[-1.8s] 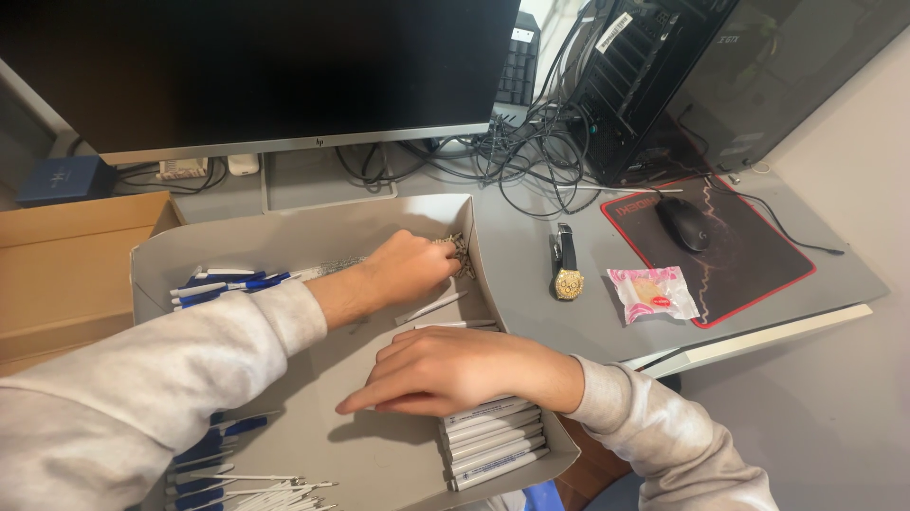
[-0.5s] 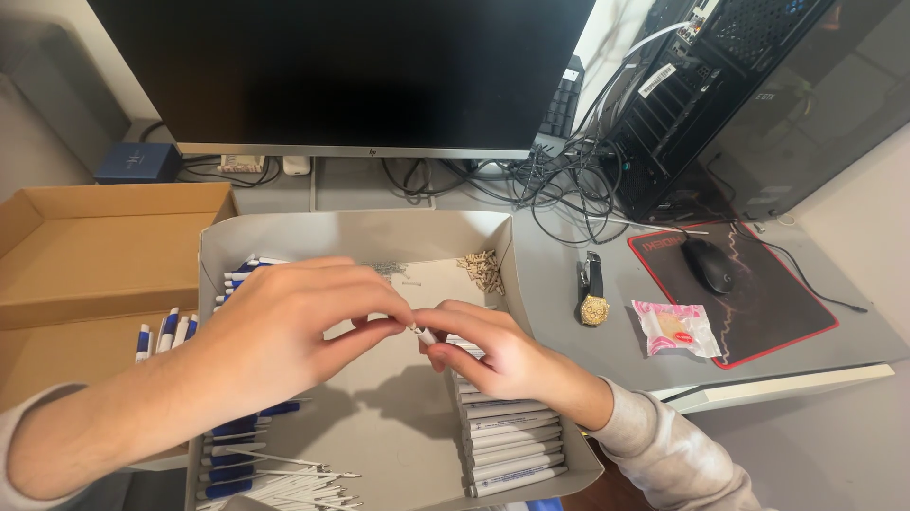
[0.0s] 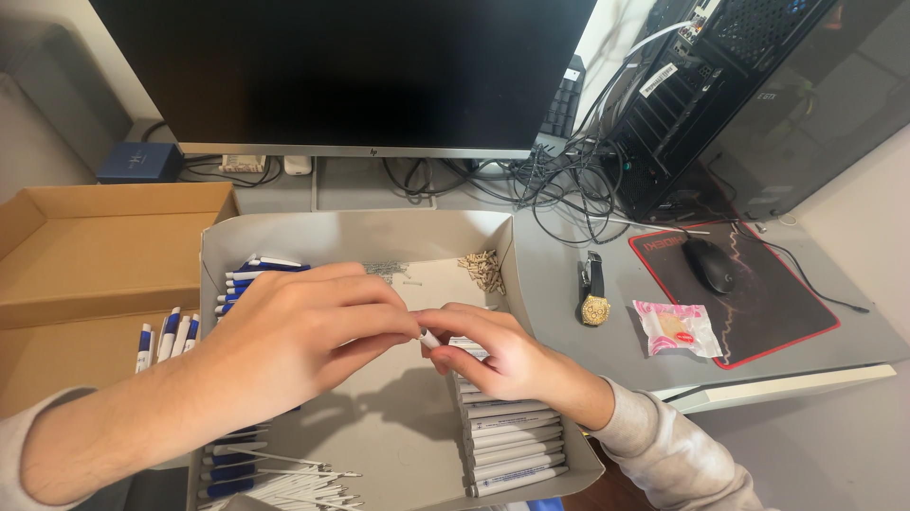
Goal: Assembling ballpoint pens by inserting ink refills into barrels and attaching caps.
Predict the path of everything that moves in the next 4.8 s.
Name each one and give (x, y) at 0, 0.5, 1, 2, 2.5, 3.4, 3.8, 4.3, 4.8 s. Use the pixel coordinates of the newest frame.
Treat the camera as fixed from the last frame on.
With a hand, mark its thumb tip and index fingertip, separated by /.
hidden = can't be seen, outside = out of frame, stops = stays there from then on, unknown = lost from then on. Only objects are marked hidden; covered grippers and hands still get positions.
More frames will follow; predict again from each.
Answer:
white pen barrel: (458, 346) (457, 346) (456, 349) (461, 358) (458, 361) (457, 374) stops
blue and white pen cap: (285, 407) (285, 407) (285, 407) (285, 407) (285, 407) (294, 414) (287, 418) (277, 425) (277, 425)
left hand: (400, 332)/(411, 335) (397, 325)/(409, 327) (396, 328)/(401, 332) (399, 348)/(392, 334) (287, 389)/(284, 377) (274, 416)/(277, 412) (294, 460)/(284, 437) (295, 354)/(296, 362) (272, 316)/(291, 317)
right hand: (438, 345)/(411, 324) (437, 346)/(411, 321) (437, 351)/(413, 322) (437, 355)/(411, 341) (432, 361)/(409, 358) (421, 368)/(397, 372) stops

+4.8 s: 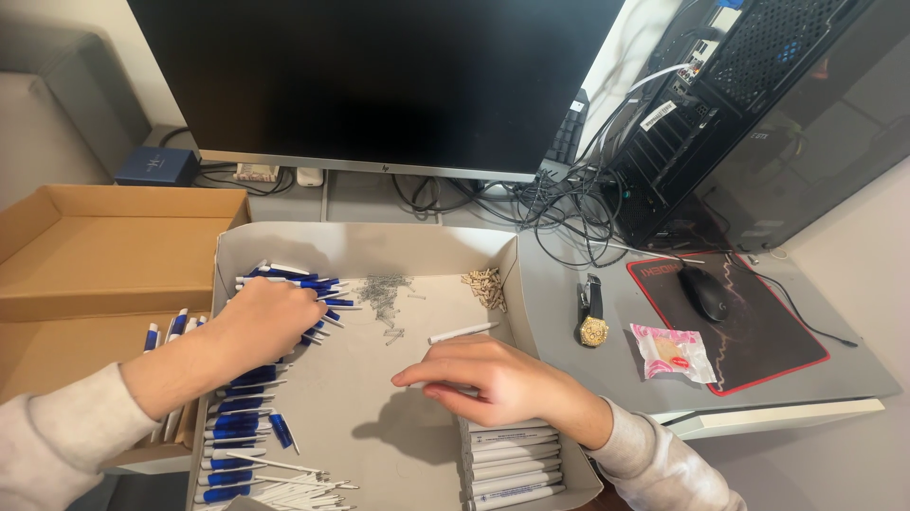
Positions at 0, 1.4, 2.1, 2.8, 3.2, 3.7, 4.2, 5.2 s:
white pen barrel: (461, 389) (458, 385) (460, 381) (453, 380) (456, 387) (455, 389) (461, 391) (418, 402)
blue and white pen cap: hidden (353, 367) (385, 373) (387, 380) (394, 386) (396, 392) (404, 392) (339, 413)
left hand: (276, 322)/(295, 324) (340, 371)/(354, 369) (373, 380)/(390, 366) (374, 387)/(391, 375) (387, 395)/(396, 386) (391, 398)/(392, 395) (405, 398)/(400, 393) (356, 423)/(369, 418)
right hand: (428, 384)/(401, 382) (424, 383)/(394, 377) (434, 381)/(406, 372) (430, 391)/(406, 374) (430, 395)/(418, 381) (430, 400)/(421, 388) (430, 396)/(428, 387) (459, 400)/(454, 407)

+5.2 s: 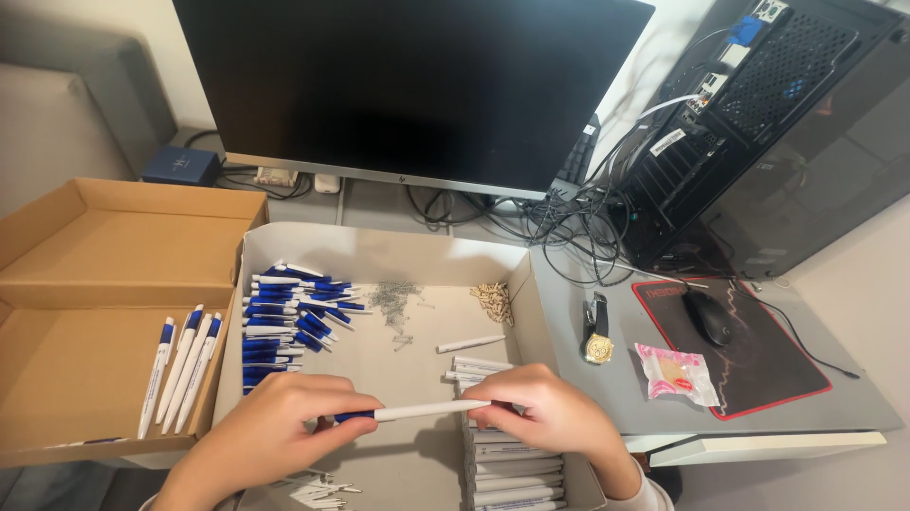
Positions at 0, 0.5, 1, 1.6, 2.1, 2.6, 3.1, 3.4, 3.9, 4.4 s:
right hand: (473, 409)/(467, 416) (468, 414)/(476, 432) (470, 409)/(483, 437) (472, 408)/(486, 436) (470, 407)/(469, 405) (468, 410)/(472, 413) (471, 402)/(485, 427) (473, 400)/(487, 426) (466, 418)/(472, 414) (464, 413)/(481, 429)

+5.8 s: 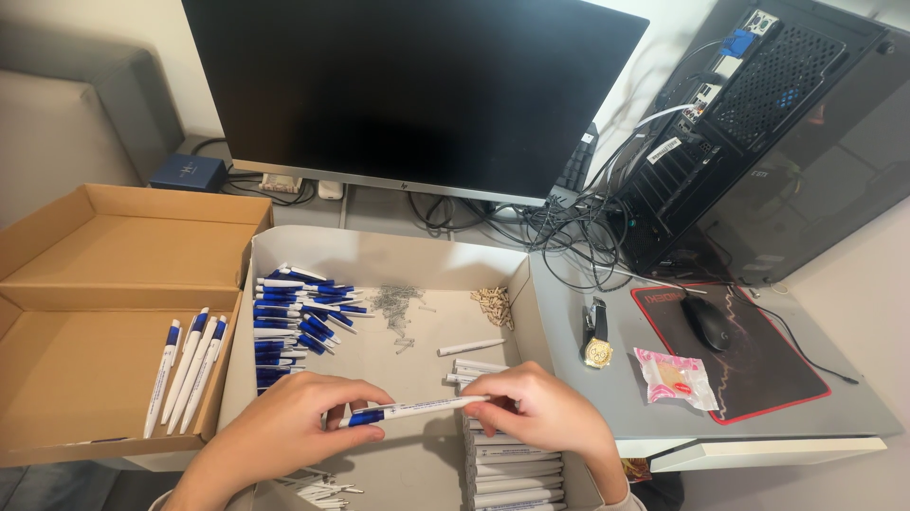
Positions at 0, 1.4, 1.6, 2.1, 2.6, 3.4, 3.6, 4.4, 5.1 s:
left hand: (379, 435)/(393, 411) (379, 429)/(391, 406) (379, 431)/(389, 409) (382, 431)/(390, 411) (382, 429)/(393, 411) (380, 425)/(390, 414) (380, 425)/(389, 415) (380, 428)/(393, 410) (376, 410)/(392, 402)
right hand: (468, 405)/(469, 416) (469, 407)/(488, 432) (471, 403)/(495, 436) (467, 406)/(486, 433) (468, 409)/(466, 409) (464, 413)/(489, 435) (467, 410)/(486, 437) (469, 409)/(468, 418) (467, 412)/(467, 419)

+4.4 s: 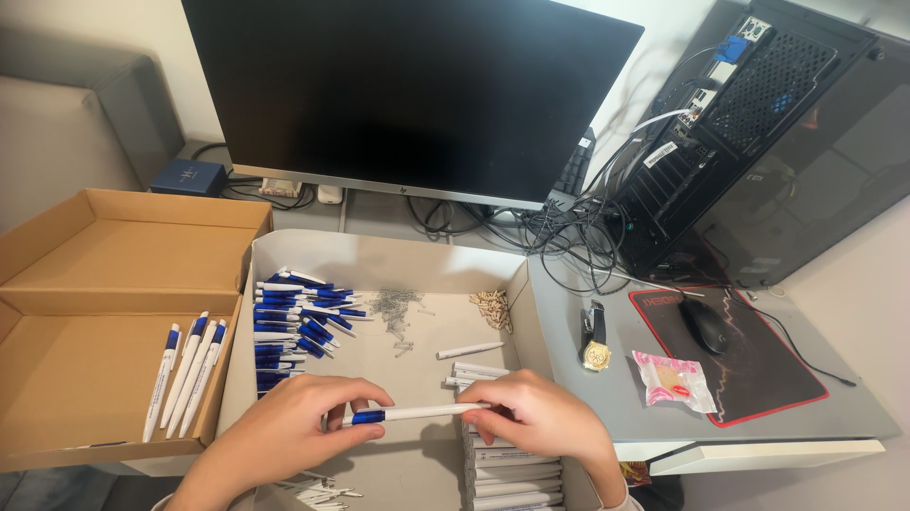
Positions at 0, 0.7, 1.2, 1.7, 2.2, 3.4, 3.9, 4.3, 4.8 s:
left hand: (379, 432)/(392, 414) (375, 414)/(392, 406) (378, 425)/(390, 408) (379, 429)/(389, 412) stops
right hand: (468, 412)/(467, 421) (466, 415)/(466, 423) (465, 415)/(476, 430) (464, 417)/(486, 440) (465, 412)/(488, 440) (465, 418)/(472, 428) (466, 418)/(476, 434) (465, 415)/(481, 435) (467, 413)/(467, 420)

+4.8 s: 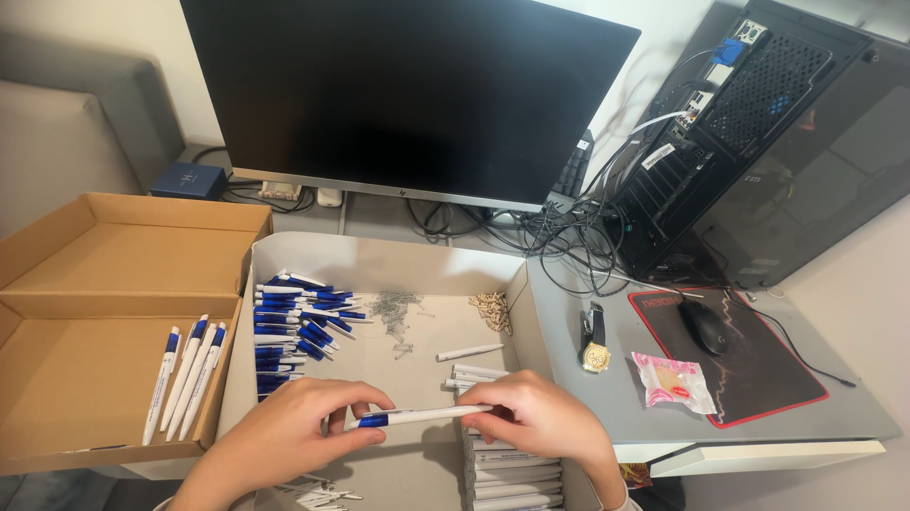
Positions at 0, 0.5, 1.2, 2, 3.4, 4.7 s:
white pen barrel: (437, 413) (437, 416) (434, 419) (433, 416) (157, 389) (150, 372)
blue and white pen cap: (371, 422) (380, 424) (379, 424) (378, 424) (133, 302) (161, 304)
left hand: (380, 437)/(392, 417) (377, 421)/(395, 411) (378, 424)/(394, 413) (381, 427)/(393, 415) (146, 314)/(135, 285) (186, 309)/(160, 301)
right hand: (467, 416)/(467, 423) (466, 417)/(465, 426) (465, 420)/(480, 439) (466, 412)/(478, 432) (469, 420)/(460, 429) (469, 423)/(460, 432)

